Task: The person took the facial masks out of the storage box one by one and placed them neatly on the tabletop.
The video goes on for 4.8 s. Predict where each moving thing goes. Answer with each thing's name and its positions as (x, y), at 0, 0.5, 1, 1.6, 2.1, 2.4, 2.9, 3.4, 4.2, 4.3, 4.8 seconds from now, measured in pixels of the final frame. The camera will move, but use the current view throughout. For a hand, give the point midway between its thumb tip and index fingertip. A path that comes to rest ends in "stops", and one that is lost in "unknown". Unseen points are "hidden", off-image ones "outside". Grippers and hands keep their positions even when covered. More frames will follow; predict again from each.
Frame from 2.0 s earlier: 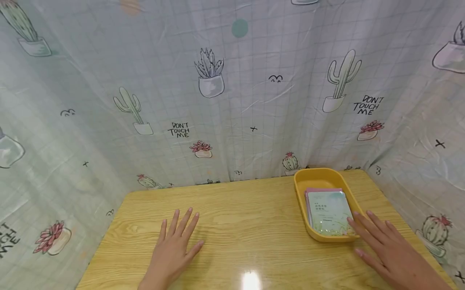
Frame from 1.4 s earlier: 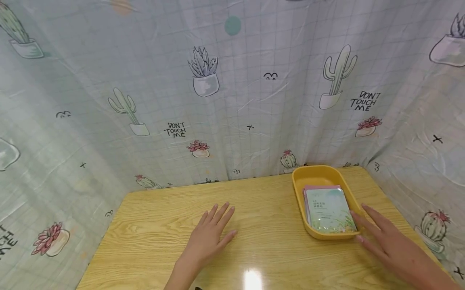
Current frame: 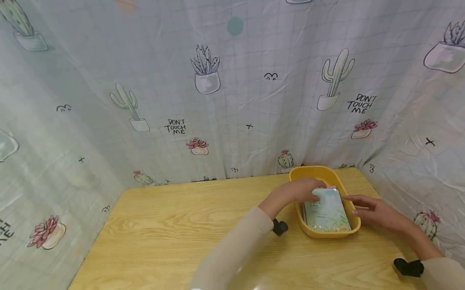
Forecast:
light green facial mask packet: (326, 210) (325, 210) (325, 210) (326, 209) (326, 209) (327, 207) (327, 194) (321, 202) (308, 194) (299, 191) (265, 180)
left hand: (323, 196) (325, 194) (320, 191) (320, 191) (321, 191) (320, 189) (319, 174) (316, 180) (295, 182) (286, 180) (253, 173)

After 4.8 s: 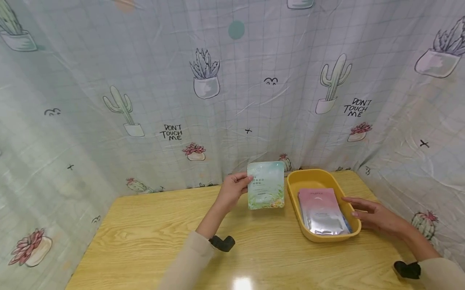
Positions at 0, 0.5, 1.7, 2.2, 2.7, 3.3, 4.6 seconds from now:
light green facial mask packet: (266, 185) (254, 187) (224, 191) (212, 200) (206, 207) (199, 213) (200, 215)
left hand: (254, 178) (240, 181) (212, 186) (195, 196) (193, 199) (184, 209) (201, 196)

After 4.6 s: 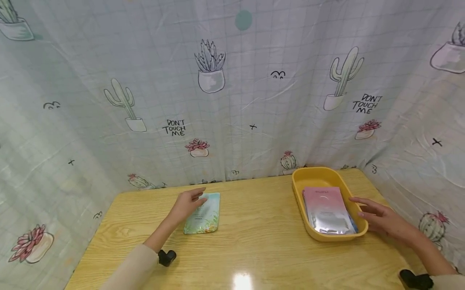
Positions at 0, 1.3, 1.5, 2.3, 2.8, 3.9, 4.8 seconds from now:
left hand: (204, 194) (304, 184) (313, 179) (331, 175) (326, 186) (333, 185) (326, 194)

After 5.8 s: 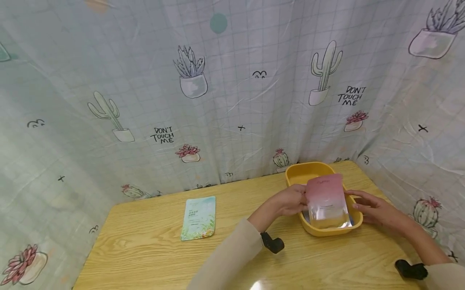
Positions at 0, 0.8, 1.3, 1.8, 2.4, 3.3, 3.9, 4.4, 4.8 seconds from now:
pink and silver facial mask packet: (327, 201) (329, 198) (322, 188) (302, 186) (274, 180) (252, 179) (241, 185) (239, 197) (236, 205)
left hand: (315, 197) (315, 193) (303, 188) (287, 180) (260, 177) (238, 176) (228, 183) (225, 191) (222, 202)

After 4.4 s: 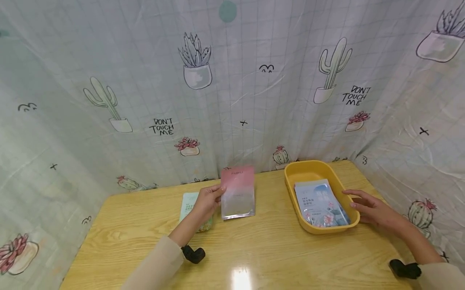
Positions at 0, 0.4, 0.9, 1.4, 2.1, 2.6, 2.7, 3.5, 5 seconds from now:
pink and silver facial mask packet: (238, 193) (235, 201) (233, 204) stops
left hand: (224, 186) (220, 197) (219, 199) (219, 200) (218, 203) (216, 201) (216, 200) (212, 196) (276, 180)

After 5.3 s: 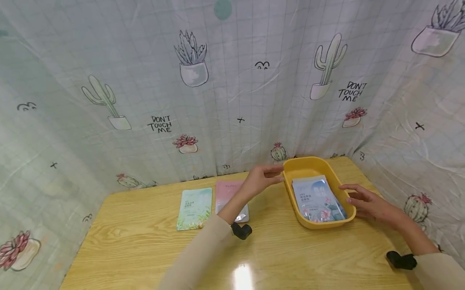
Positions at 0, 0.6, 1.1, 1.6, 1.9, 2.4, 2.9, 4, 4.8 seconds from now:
blue floral facial mask packet: (318, 200) (318, 200) (318, 200) (319, 204) (320, 204) (321, 203) (323, 201) (327, 200) (302, 170)
left hand: (284, 174) (317, 175) (316, 182) (317, 187) (319, 187) (322, 185) (316, 191) (318, 196) (287, 162)

